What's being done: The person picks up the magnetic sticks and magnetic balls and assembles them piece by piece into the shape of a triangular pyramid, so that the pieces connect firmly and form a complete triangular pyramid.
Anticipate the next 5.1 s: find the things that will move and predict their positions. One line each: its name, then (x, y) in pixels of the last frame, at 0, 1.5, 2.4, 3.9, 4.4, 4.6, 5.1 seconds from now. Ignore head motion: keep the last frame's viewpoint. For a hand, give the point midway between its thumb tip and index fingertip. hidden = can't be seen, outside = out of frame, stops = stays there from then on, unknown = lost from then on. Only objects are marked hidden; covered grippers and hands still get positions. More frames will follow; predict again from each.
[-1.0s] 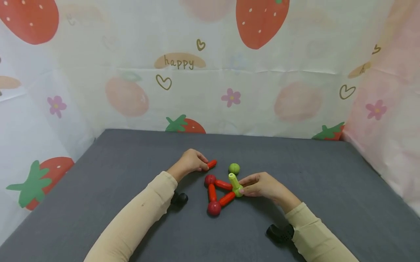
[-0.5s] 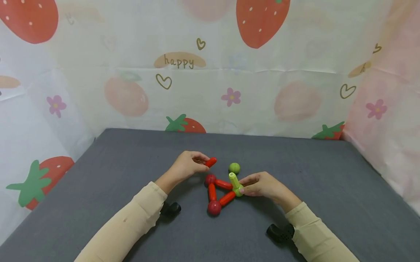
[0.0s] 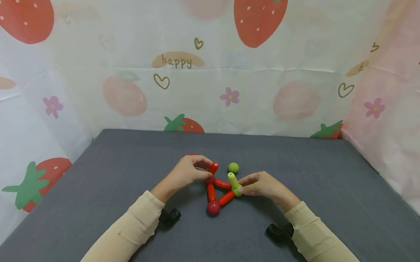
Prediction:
red magnetic stick: (192, 154) (192, 154) (194, 160) (202, 179) (205, 186) (207, 186) (208, 184)
green magnetic stick: (233, 180) (233, 180) (233, 180) (227, 178) (226, 180) stops
left hand: (211, 168) (192, 148) (191, 159) (200, 179) (203, 185) (205, 181) (209, 178)
right hand: (233, 183) (232, 183) (233, 184) (228, 186) (227, 188) (226, 181) (220, 177)

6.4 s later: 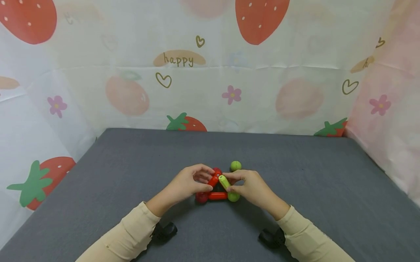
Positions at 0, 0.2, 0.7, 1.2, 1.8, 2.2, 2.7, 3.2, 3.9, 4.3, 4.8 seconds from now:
green magnetic ball: (236, 167) (236, 167) (236, 167) (236, 167) (236, 167) (236, 167) (236, 167) (238, 168) (222, 162) (220, 165) (219, 168)
left hand: (211, 178) (211, 177) (211, 177) (211, 177) (203, 182) stops
right hand: (221, 179) (221, 181) (221, 177) (220, 177) (226, 184) (234, 169) (229, 161) (232, 163) (220, 157) (218, 161) (216, 164)

